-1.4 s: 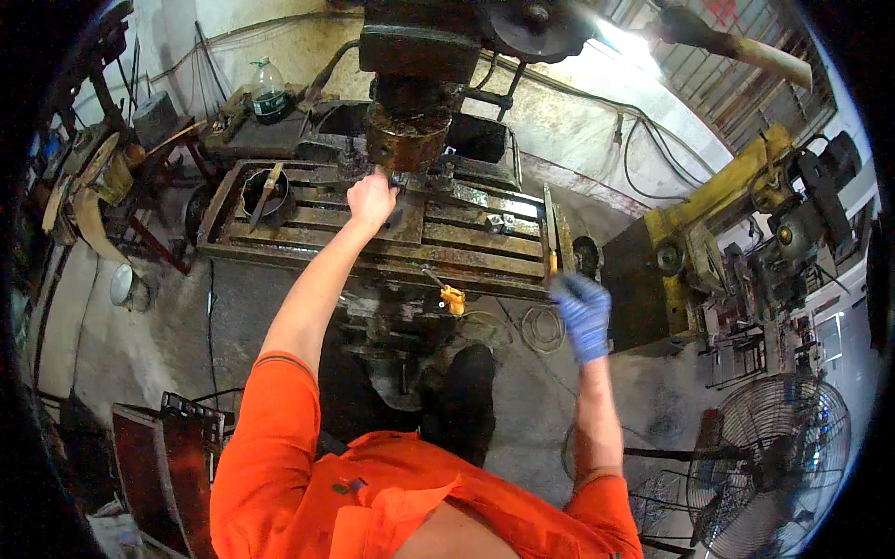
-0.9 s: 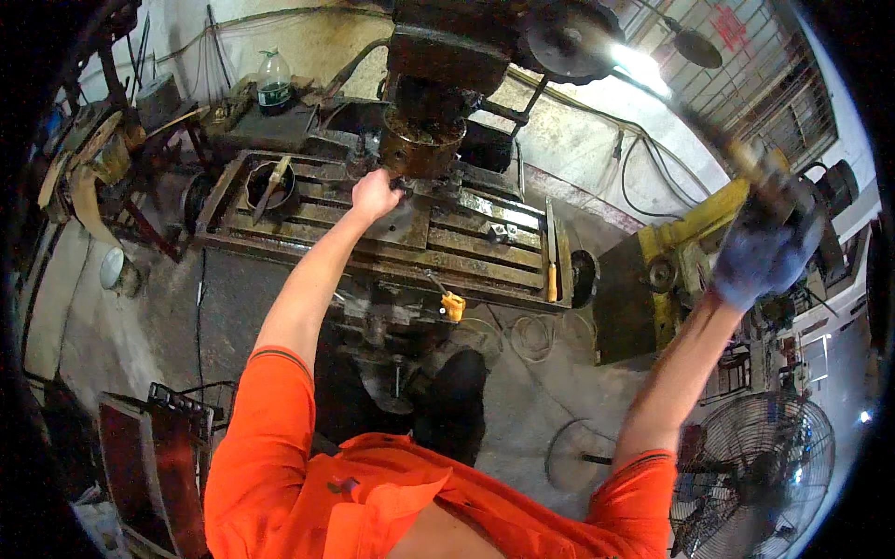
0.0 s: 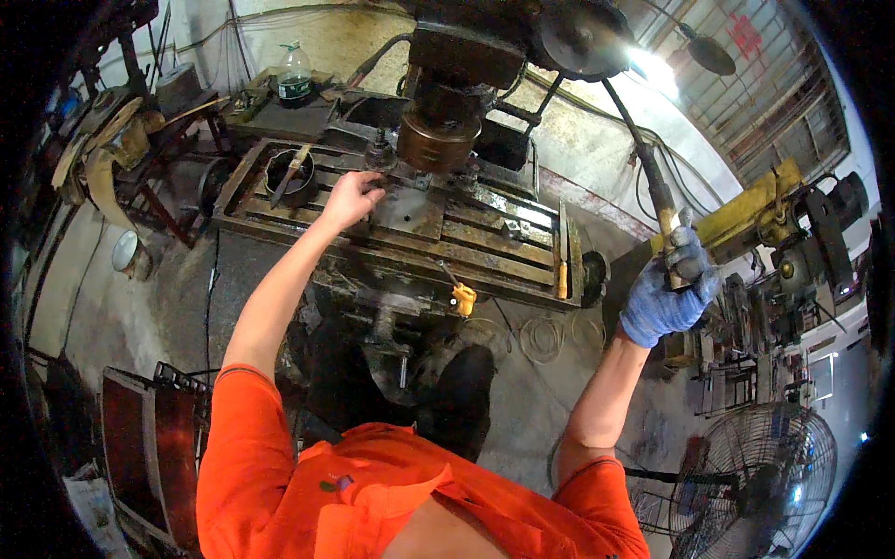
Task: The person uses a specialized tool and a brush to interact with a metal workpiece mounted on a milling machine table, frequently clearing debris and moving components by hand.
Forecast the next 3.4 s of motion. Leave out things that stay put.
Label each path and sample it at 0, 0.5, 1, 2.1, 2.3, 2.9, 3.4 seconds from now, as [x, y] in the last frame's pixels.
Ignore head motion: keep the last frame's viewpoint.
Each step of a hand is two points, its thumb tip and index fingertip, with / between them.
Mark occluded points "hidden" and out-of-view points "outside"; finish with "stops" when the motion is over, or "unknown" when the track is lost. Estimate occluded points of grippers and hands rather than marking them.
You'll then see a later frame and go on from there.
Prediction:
long machine feed lever: [656, 184] [642, 183] [643, 179] [706, 174] [724, 185] [722, 63] [749, 84]
left hand: [383, 193]/[381, 178] [356, 205]/[356, 193] [339, 208]/[338, 197] [183, 414]/[182, 405] [179, 402]/[179, 392] [145, 453]/[138, 446] [145, 390]/[138, 379]
right hand: [703, 270]/[678, 247] [695, 277]/[665, 263] [699, 274]/[664, 282] [747, 224]/[743, 212] [734, 205]/[742, 199] [804, 83]/[799, 63] [516, 311]/[515, 312]

